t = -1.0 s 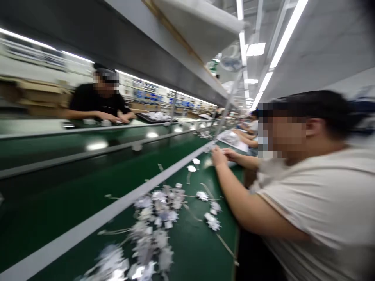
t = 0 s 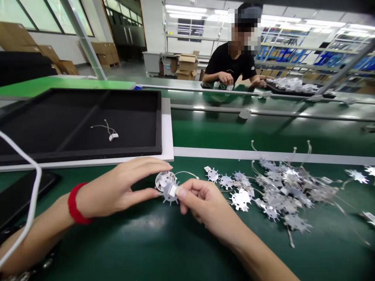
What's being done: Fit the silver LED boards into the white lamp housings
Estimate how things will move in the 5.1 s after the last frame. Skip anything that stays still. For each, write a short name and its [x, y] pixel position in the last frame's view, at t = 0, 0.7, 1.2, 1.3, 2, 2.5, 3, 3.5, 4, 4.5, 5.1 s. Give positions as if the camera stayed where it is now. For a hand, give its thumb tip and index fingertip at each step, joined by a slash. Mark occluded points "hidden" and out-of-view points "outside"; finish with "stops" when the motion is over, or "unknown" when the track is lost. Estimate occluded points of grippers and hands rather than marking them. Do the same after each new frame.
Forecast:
white round lamp housing: [165, 182] [164, 187] [165, 188] [165, 189] [164, 193] [164, 184] [162, 199] [150, 209] [146, 210] [132, 211] [143, 212]
silver star-shaped LED board: [170, 192] [168, 187] [168, 187] [167, 188] [166, 192] [182, 176] [174, 183] [170, 190] [166, 196] [157, 208] [149, 207]
left hand: [159, 191]/[171, 173] [171, 202]/[175, 167] [168, 186]/[175, 173] [168, 186]/[175, 174] [170, 192]/[173, 183] [168, 180]/[164, 170] [159, 212]/[171, 180] [146, 224]/[164, 180] [139, 227]/[161, 181] [143, 221]/[154, 185] [144, 214]/[149, 202]
right hand: [168, 191]/[177, 204] [170, 189]/[171, 191] [173, 188]/[170, 201] [173, 190]/[170, 201] [175, 189]/[173, 207] [184, 177]/[182, 190] [175, 183]/[177, 193] [168, 188]/[170, 200] [164, 192]/[168, 206] [158, 200]/[168, 230] [151, 202]/[153, 212]

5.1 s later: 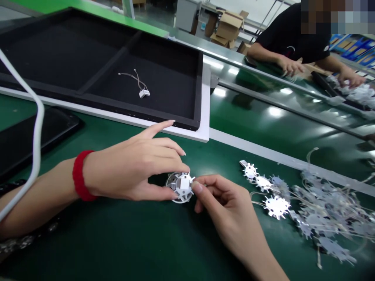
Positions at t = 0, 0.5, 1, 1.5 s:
left hand: [182, 192]/[186, 180] [182, 192]/[183, 178] [180, 194]/[183, 177] [178, 201]/[191, 182]
right hand: [190, 181]/[186, 191] [191, 182]/[191, 195] [190, 185]/[190, 198] [202, 184]/[191, 187]

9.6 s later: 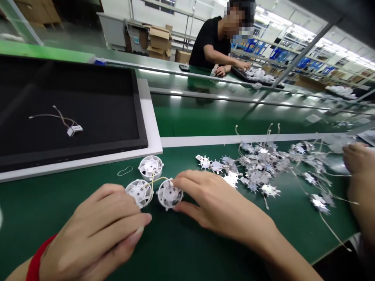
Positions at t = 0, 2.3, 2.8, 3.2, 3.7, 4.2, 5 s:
white round lamp housing: [170, 194] [152, 230] stops
white round lamp housing: [139, 194] [147, 187] stops
silver star-shaped LED board: [204, 162] [146, 194] [149, 194] [152, 207] [154, 209] [153, 217] [157, 226]
right hand: [174, 206]/[170, 193] [169, 191]/[152, 191] [165, 198]/[153, 199] [153, 220]/[146, 224] [158, 217]/[146, 228] [152, 234]/[155, 237] [163, 219]/[167, 229]

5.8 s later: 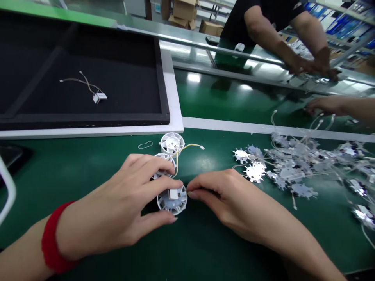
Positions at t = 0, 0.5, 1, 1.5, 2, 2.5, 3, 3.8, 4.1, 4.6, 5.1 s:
white round lamp housing: [172, 199] [173, 196] [173, 194] [174, 193] [174, 192] [162, 203] [134, 182] [128, 146] stops
white round lamp housing: [172, 144] [172, 144] [172, 144] [172, 144] [172, 144] [172, 144] [186, 144] [204, 213] [173, 221] [178, 230] [173, 222]
silver star-shaped LED board: [173, 197] [173, 195] [174, 194] [173, 192] [175, 191] [166, 200] [133, 179] [126, 142] stops
left hand: [169, 202]/[182, 189] [167, 197]/[184, 190] [166, 194]/[185, 187] [173, 200]/[177, 188] [168, 195]/[178, 185] [163, 212]/[169, 213] [130, 174]/[131, 172] [136, 176]/[147, 179] [180, 231]/[173, 211] [182, 223]/[188, 204] [175, 245]/[189, 206]
right hand: [192, 190]/[187, 203] [215, 195]/[197, 199] [198, 197]/[201, 207] [195, 198]/[205, 207] [197, 194]/[197, 197] [182, 169]/[182, 165] [217, 144]/[215, 158] [205, 189]/[217, 204] [190, 177]/[194, 190] [192, 171]/[193, 178] [208, 169]/[208, 171]

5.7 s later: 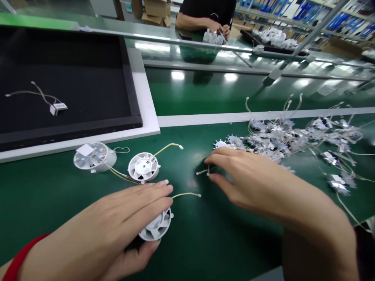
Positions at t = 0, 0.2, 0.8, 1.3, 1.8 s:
white round lamp housing: [155, 221] [154, 218] [149, 218] [141, 221] [139, 228]
silver star-shaped LED board: [222, 158] [216, 158] [196, 156] [133, 214] [131, 219]
left hand: [143, 224]/[171, 206] [146, 221]/[172, 204] [142, 221]/[166, 207] [148, 226]/[141, 163] [137, 195]/[148, 193]
right hand: [215, 173]/[210, 174] [210, 170]/[212, 180] [225, 132]/[224, 150] unknown

